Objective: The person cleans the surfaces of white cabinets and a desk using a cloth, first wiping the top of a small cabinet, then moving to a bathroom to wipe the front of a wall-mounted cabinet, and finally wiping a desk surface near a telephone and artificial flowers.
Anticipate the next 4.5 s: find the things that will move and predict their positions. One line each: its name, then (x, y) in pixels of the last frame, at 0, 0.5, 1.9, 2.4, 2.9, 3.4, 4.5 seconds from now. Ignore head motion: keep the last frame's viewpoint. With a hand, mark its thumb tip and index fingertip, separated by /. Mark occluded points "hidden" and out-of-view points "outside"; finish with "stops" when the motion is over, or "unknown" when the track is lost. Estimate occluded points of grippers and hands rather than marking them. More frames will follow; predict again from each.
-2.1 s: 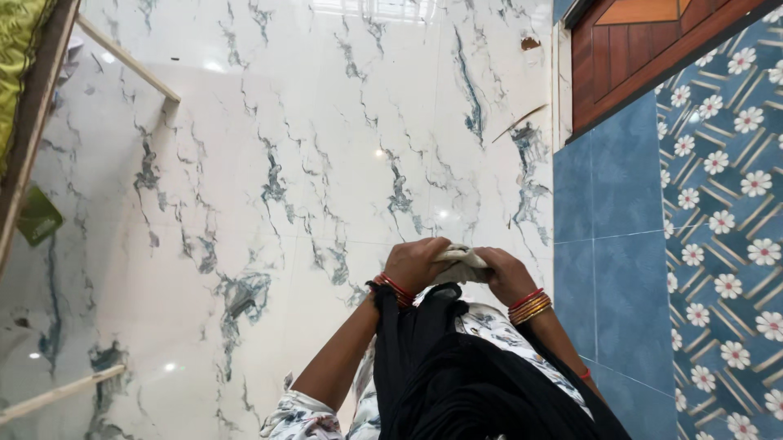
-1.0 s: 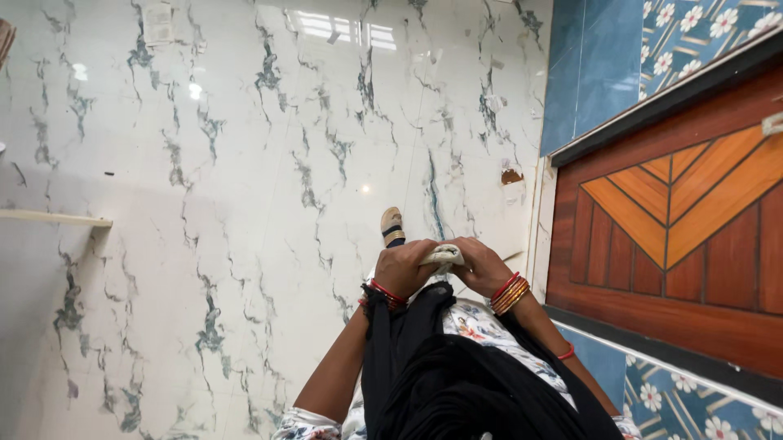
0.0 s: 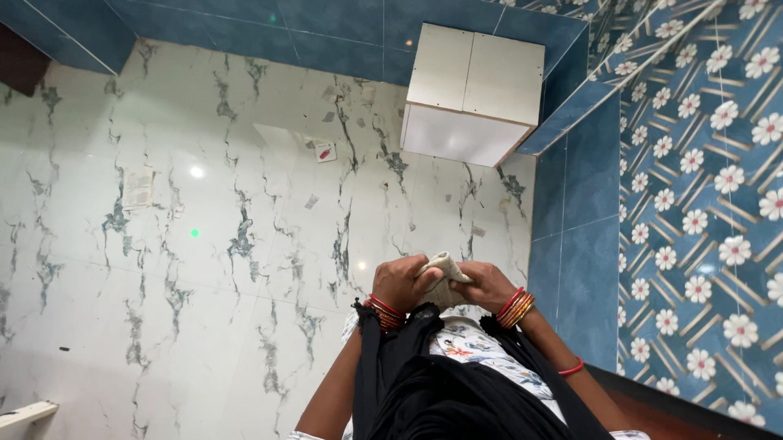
checked beige cleaning cloth: (443, 274) (473, 151) (497, 89) (457, 77) (544, 78) (514, 55) (444, 80)
left hand: (441, 271)/(422, 273) (467, 122)/(456, 130) (460, 109)/(447, 101) (465, 107)/(435, 88) (466, 108)/(435, 87) (468, 107)/(438, 88) (435, 107)/(414, 94)
right hand: (453, 285)/(449, 278) (486, 165)/(479, 157) (504, 104)/(508, 88) (456, 87)/(454, 71) (537, 79)/(548, 72) (502, 58)/(514, 47) (443, 88)/(435, 82)

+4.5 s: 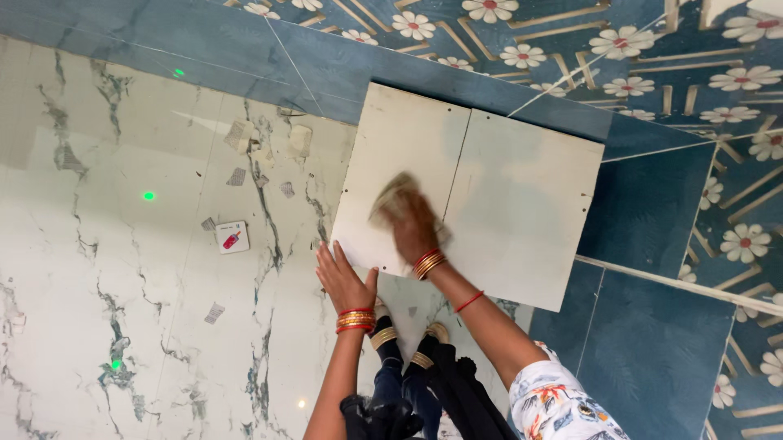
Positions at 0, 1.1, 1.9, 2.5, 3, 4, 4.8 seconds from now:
checked beige cleaning cloth: (399, 203) (367, 253) (571, 156) (387, 114) (347, 246) (632, 378) outside
left hand: (373, 265)/(334, 243) (332, 251)/(309, 242) (383, 266)/(373, 219) (376, 258)/(374, 221) (364, 307)/(363, 297) (495, 432)/(487, 421) outside
right hand: (396, 219)/(382, 207) (370, 268)/(350, 261) (555, 161)/(576, 139) (374, 126)/(370, 95) (355, 268)/(333, 257) (658, 401)/(622, 371) outside

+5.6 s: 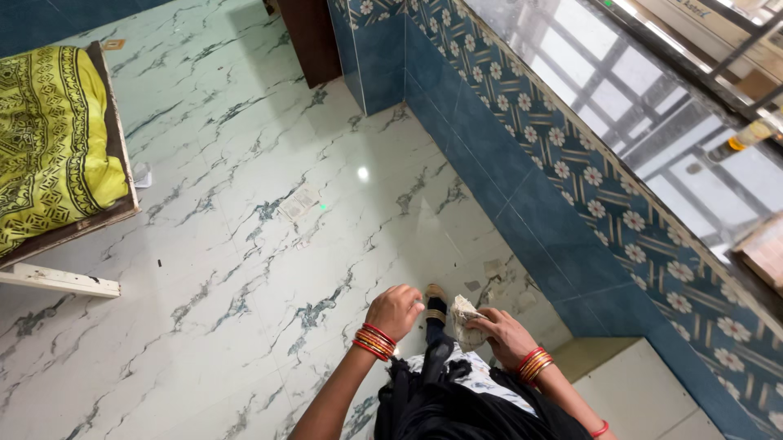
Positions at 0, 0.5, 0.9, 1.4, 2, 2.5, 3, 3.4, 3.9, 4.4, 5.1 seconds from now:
checked beige cleaning cloth: (466, 321) (447, 165) (320, 93) (254, 60) outside outside outside outside outside outside outside
left hand: (422, 306)/(417, 301) (391, 204)/(387, 198) (312, 140)/(310, 138) (242, 68)/(239, 65) outside outside outside outside outside outside outside
right hand: (492, 339)/(470, 324) (467, 173)/(448, 166) (340, 97)/(318, 93) (273, 61)/(254, 58) outside outside outside outside outside outside outside

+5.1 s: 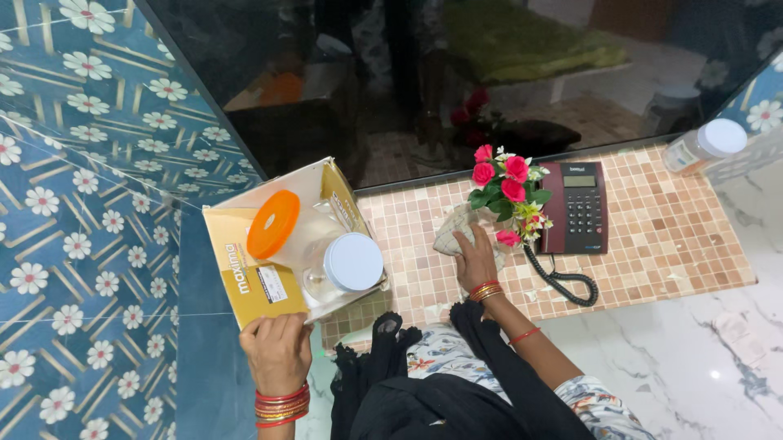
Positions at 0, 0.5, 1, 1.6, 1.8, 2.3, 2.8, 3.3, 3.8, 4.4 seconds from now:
checked beige cleaning cloth: (460, 232) (415, 210) (323, 223) (423, 233) (466, 249) (380, 316) (512, 289) (540, 298) (641, 294) (580, 281)
yellow cardboard box holding plastic jars: (295, 251) (213, 275) (166, 322) (220, 286) (227, 286) (275, 273) (355, 258) (349, 265) stops
black coiled telephone cord: (565, 282) (565, 282) (565, 282) (565, 282) (565, 282) (565, 282) (565, 282) (565, 282) (565, 282) (530, 291)
left hand: (307, 328)/(303, 320) (220, 355)/(212, 350) (174, 400)/(166, 395) (208, 376)/(203, 366) (212, 381)/(207, 371) (247, 367)/(245, 358) (324, 335)/(328, 328) (353, 333)/(352, 319) (569, 313)/(582, 283) (542, 316)/(537, 305)
right hand: (457, 259)/(453, 234) (410, 227)/(414, 204) (328, 238)/(321, 218) (425, 251)/(419, 233) (461, 270)/(466, 249) (357, 331)/(350, 317) (507, 312)/(508, 289) (552, 320)/(543, 297) (648, 326)/(646, 299) (593, 302)/(583, 283)

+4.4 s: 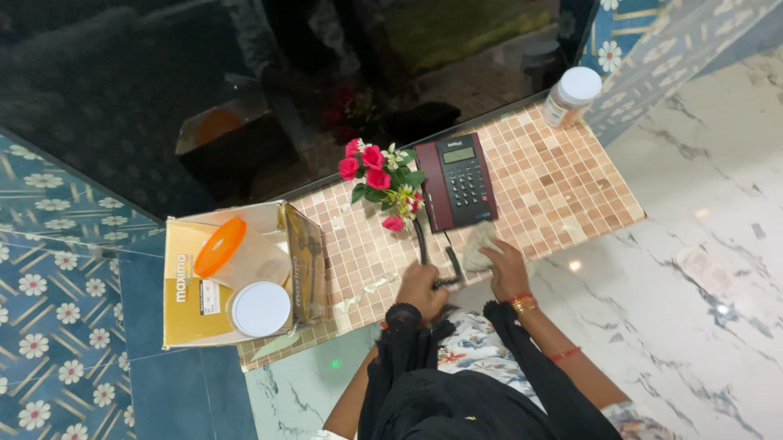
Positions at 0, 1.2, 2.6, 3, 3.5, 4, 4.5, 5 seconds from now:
checked beige cleaning cloth: (481, 247) (581, 214) (513, 172) (491, 137) (510, 137) (572, 188) (570, 176) (553, 101)
small clear jar with white lid: (571, 97) (571, 97) (571, 97) (571, 97) (571, 97) (571, 97) (558, 99) (504, 133)
black coiled telephone cord: (439, 266) (405, 254) stops
left hand: (442, 289)/(435, 280) (392, 268)/(379, 257) (454, 224)/(429, 215) (457, 230)/(428, 219) (460, 214)/(445, 198) (566, 115)/(562, 79) (582, 104)/(564, 61) (537, 137)/(505, 96)
right hand: (498, 265)/(483, 249) (588, 227)/(587, 205) (523, 190)/(520, 165) (494, 160)/(484, 146) (524, 149)/(510, 138) (587, 207)/(571, 194) (583, 202)/(558, 191) (563, 112)/(548, 98)

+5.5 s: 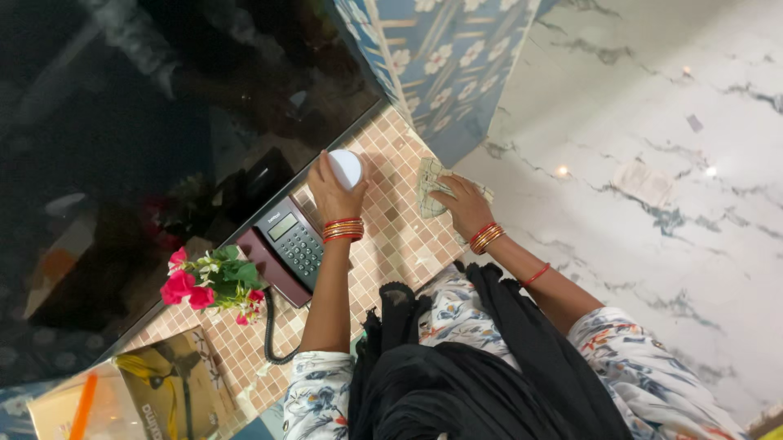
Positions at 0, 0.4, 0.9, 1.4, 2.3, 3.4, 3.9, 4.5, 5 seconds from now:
checked beige cleaning cloth: (437, 188) (444, 228) (374, 297) (451, 252) (668, 223) outside outside outside outside
left hand: (367, 184)/(322, 152) (376, 203)/(328, 175) (372, 340)/(362, 324) (387, 365)/(381, 351) (651, 231)/(660, 200) outside outside outside outside
right hand: (455, 206)/(433, 194) (460, 258)/(439, 233) (390, 318)/(373, 321) (463, 270)/(450, 275) (689, 239)/(672, 224) outside outside outside outside

